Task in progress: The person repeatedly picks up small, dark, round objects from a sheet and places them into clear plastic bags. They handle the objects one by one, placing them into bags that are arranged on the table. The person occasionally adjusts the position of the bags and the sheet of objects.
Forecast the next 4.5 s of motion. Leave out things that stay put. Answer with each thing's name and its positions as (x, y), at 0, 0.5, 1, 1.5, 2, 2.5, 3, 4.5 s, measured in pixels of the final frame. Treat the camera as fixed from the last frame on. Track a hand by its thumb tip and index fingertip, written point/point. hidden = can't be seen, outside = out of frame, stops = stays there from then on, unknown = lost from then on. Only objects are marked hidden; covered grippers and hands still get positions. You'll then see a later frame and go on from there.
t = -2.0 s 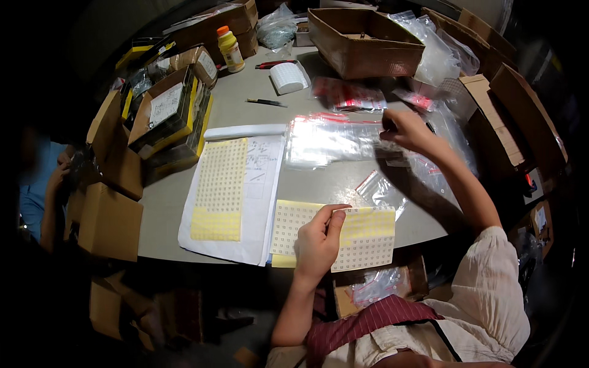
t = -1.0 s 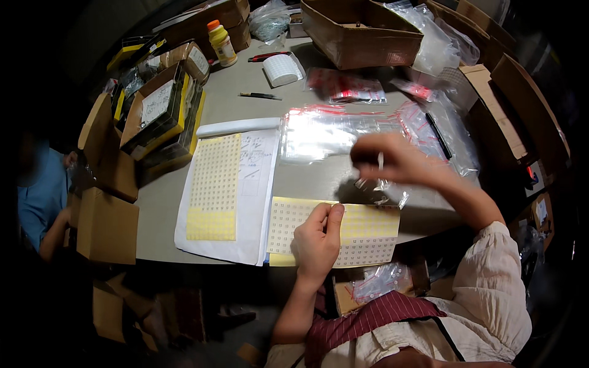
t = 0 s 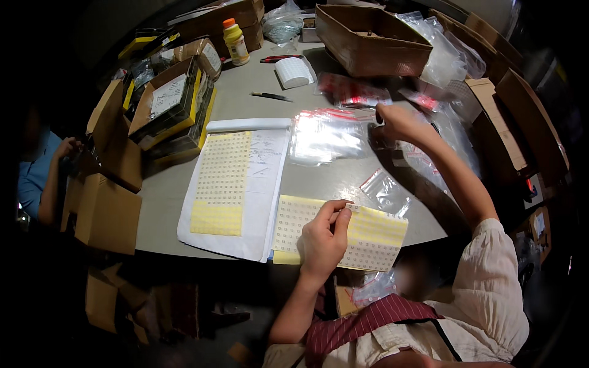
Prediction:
yellow sticker sheet, half peeled: (371, 238) (372, 242) (367, 250) (372, 240) (371, 241) (368, 236) (364, 233) (361, 227)
left hand: (347, 209)/(345, 207) (343, 209)/(341, 213) (336, 208)/(339, 212) (342, 208)/(343, 214) (342, 209)/(341, 214) (332, 208)/(333, 211) (347, 217)/(342, 212) (346, 212)/(335, 208)
right hand: (378, 130)/(383, 119) (366, 212)/(355, 198) (366, 221)/(358, 209) (365, 139)/(366, 132) (353, 135)/(351, 125) (385, 174)/(384, 170) (386, 217)/(382, 202) (377, 134)/(380, 124)

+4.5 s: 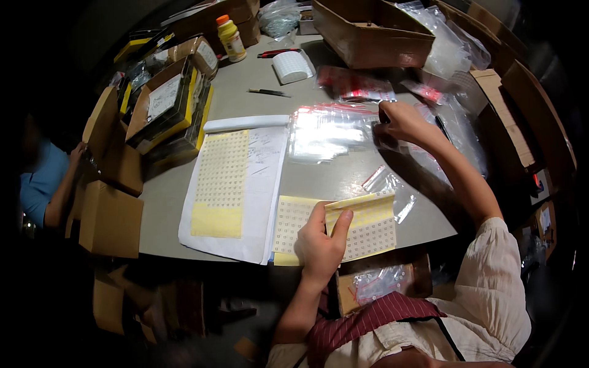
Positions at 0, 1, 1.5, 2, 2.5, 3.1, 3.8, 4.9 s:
yellow sticker sheet, half peeled: (364, 226) (364, 231) (365, 225) (364, 224) (363, 225) (362, 226) (361, 223) (387, 205)
left hand: (348, 211)/(338, 206) (345, 210)/(336, 205) (348, 210)/(337, 205) (348, 212)/(339, 206) (345, 212)/(335, 206) (341, 208)/(333, 203) (344, 211)/(335, 205) (272, 188)/(288, 178)
right hand: (380, 127)/(384, 117) (393, 210)/(384, 205) (366, 130)/(368, 123) (369, 127)/(367, 115) (388, 186)/(387, 174) (403, 200)/(395, 196) (361, 127)/(371, 120) (419, 214)/(422, 207)

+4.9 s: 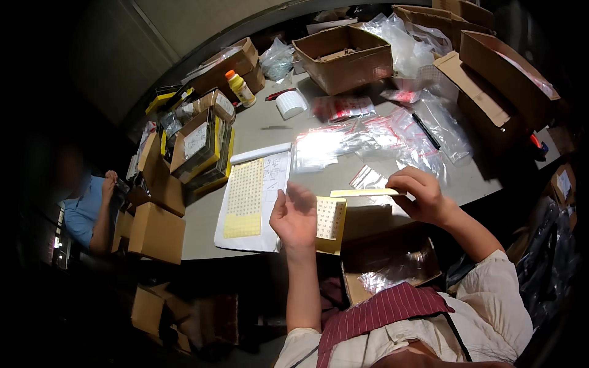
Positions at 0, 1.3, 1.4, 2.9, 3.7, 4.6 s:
yellow sticker sheet, half peeled: (365, 192) (268, 193) (268, 193) (273, 199) (249, 163) (254, 133)
yellow sheet full of white number stickers: (329, 223) (314, 225) (314, 223) (388, 224) (388, 225) (379, 228)
left hand: (277, 193)/(288, 185) (255, 211)/(235, 201) (258, 213)/(237, 202) (272, 220)/(259, 212) (207, 153)/(210, 155) (340, 208)/(340, 168)
right hand: (395, 194)/(391, 185) (333, 225)/(329, 193) (334, 225)/(330, 193) (406, 207)/(406, 201) (404, 212)/(403, 204) (400, 210)/(398, 199)

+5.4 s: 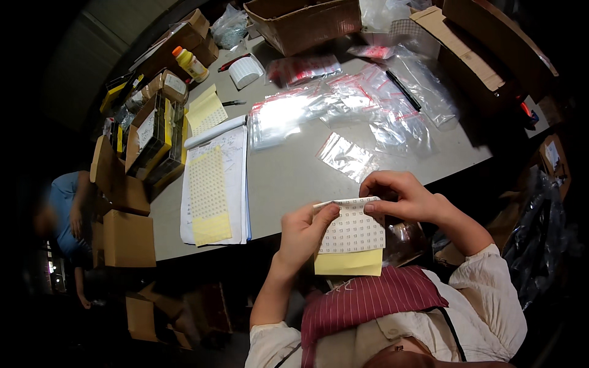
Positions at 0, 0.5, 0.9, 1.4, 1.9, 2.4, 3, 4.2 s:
yellow sheet full of white number stickers: (351, 233) (343, 232) (330, 224) (312, 221) (318, 218) (341, 221) (352, 222) (332, 209)
left hand: (334, 210)/(336, 208) (329, 201)/(325, 204) (314, 192)/(311, 195) (291, 192)/(293, 195) (296, 189)/(298, 194) (322, 197)/(322, 197) (333, 202)/(330, 206) (307, 184)/(308, 188)
right hand: (369, 208)/(369, 197) (366, 203)/(359, 191) (363, 205)/(355, 197) (361, 152)/(367, 136) (390, 199)/(389, 177) (387, 155)/(390, 144) (385, 195)/(379, 184) (405, 183)/(413, 165)

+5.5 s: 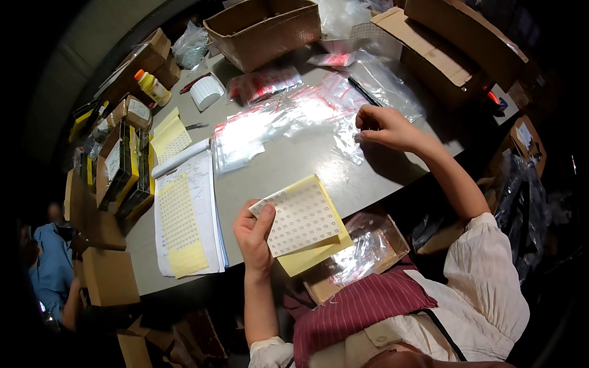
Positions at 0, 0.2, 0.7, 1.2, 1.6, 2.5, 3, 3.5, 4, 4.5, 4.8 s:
yellow sheet full of white number stickers: (302, 222) (304, 222) (304, 216) (339, 234) (341, 240) (292, 228) (305, 231) (304, 237) (324, 229) (318, 234) (296, 219)
small clear zip bag with red seal: (350, 141) (353, 139) (363, 209) hidden hidden hidden hidden hidden hidden hidden hidden
left hand: (266, 206)/(270, 207) (269, 205)/(272, 206) (268, 202)/(274, 200) (321, 217)/(317, 224) (320, 206)/(320, 213) (257, 208)/(265, 207) (271, 218)/(279, 209) (272, 216)/(270, 214) (299, 211)/(298, 219) (293, 202)/(292, 211) (259, 204)/(262, 214)
right hand: (362, 137)/(362, 128) (364, 135)/(365, 122) (368, 209)/(370, 166) (353, 215)/(340, 199) (349, 209)/(343, 199) (378, 150)/(387, 134) (360, 148)/(358, 137) (353, 205)/(358, 180) (324, 206)/(322, 193) (326, 213)/(313, 205) (315, 128)/(317, 124)

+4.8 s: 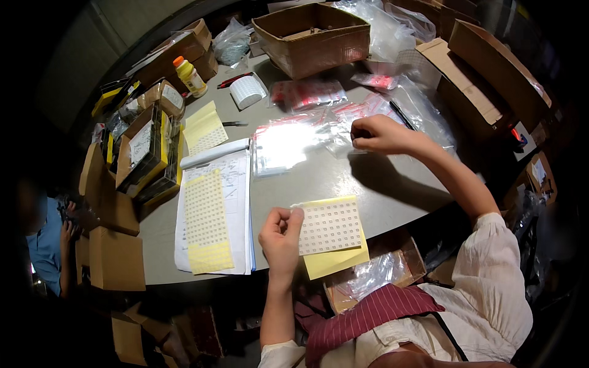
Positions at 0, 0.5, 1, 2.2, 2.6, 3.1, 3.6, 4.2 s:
yellow sheet full of white number stickers: (329, 231) (322, 227) (318, 228) (323, 230) (360, 236) (380, 250) (333, 232) (332, 234)
left hand: (296, 211)/(296, 221) (284, 213)/(285, 221) (276, 212)/(278, 222) (281, 212)/(286, 208) (323, 217)/(325, 218) (350, 216)/(353, 214) (291, 214)/(298, 211) (291, 217)/(296, 214)
right hand: (358, 145)/(358, 142) (363, 167)/(361, 137) (391, 220)/(387, 175) (411, 199)/(418, 174) (400, 212)/(399, 198) (372, 223)/(369, 212) (408, 154)/(410, 147) (404, 180)/(407, 174)

